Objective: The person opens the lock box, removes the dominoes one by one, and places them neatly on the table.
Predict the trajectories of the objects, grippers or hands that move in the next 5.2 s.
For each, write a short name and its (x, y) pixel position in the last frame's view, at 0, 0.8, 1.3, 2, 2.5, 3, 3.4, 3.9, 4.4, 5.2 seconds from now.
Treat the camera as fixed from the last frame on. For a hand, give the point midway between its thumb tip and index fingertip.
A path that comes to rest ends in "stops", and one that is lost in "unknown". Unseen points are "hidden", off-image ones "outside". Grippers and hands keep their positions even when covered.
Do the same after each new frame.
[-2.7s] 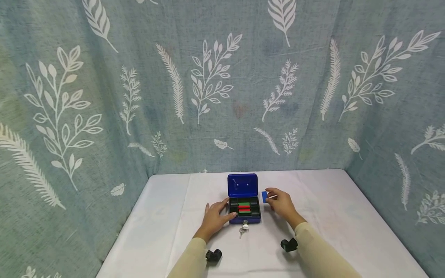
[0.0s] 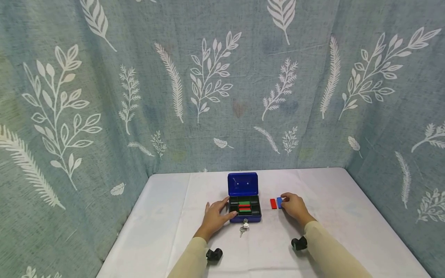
right hand: (273, 200) (272, 202) (273, 202) (264, 196) (253, 197) (243, 199) (236, 199) (232, 200) stops

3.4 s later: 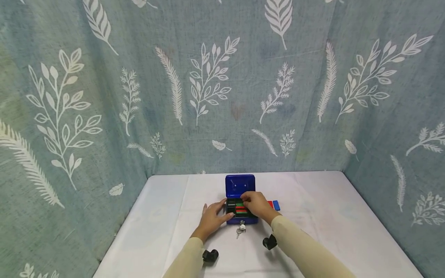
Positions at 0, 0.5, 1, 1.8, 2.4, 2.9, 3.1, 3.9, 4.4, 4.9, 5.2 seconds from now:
green domino: (239, 205) (240, 204) (240, 204) (240, 205) (240, 205) (240, 204) (240, 203) (243, 201) (245, 200) (247, 199) (252, 199)
right hand: (234, 200) (229, 202) (228, 203) (229, 203) (229, 204) (231, 204) (232, 203) (235, 198) (238, 197) (240, 196) (245, 197)

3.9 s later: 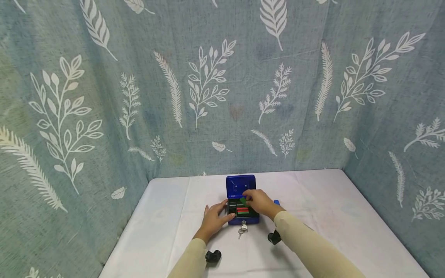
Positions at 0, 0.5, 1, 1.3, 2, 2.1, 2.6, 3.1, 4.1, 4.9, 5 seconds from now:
green domino: (243, 201) (246, 200) (248, 199) (252, 199) (258, 200) (258, 199) (266, 200) (273, 201) (278, 205) (279, 202) (280, 202)
right hand: (236, 199) (239, 198) (241, 196) (245, 197) (250, 197) (251, 197) (259, 197) (265, 199) (274, 201) stops

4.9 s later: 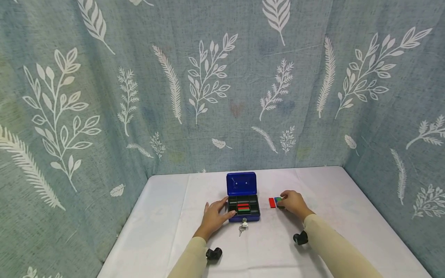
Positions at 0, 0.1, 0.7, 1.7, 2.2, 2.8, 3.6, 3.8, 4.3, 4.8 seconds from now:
right hand: (271, 200) (272, 200) (277, 199) (277, 200) (278, 200) (270, 196) (250, 196) (248, 197) (242, 197) (237, 198)

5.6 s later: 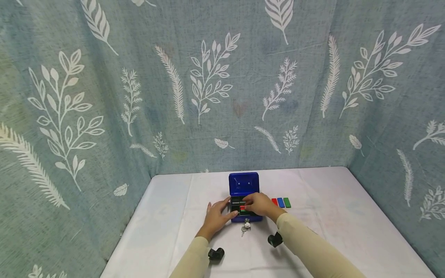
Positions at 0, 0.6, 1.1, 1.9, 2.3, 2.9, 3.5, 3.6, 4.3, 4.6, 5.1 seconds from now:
red domino: (244, 206) (244, 206) (246, 201) (250, 199) (251, 198) (255, 198) (261, 199) (262, 198) (272, 199) (276, 200) (282, 200)
right hand: (235, 205) (237, 202) (239, 197) (242, 196) (243, 194) (248, 194) (254, 195) (255, 196) (265, 196) (269, 197) (274, 197)

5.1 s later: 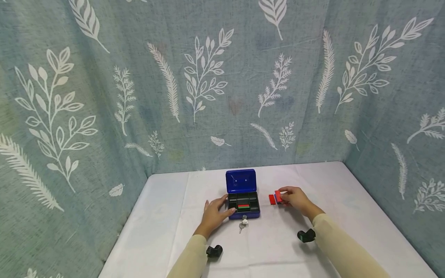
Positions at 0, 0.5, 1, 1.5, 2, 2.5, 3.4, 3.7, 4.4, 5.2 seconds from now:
red domino: (278, 196) (283, 197) (287, 196) (291, 196) (290, 197) (291, 197) (290, 197) (289, 197) hidden hidden
right hand: (271, 193) (276, 194) (280, 193) (284, 194) (284, 196) (284, 196) (283, 198) (284, 198) (280, 196) (259, 194)

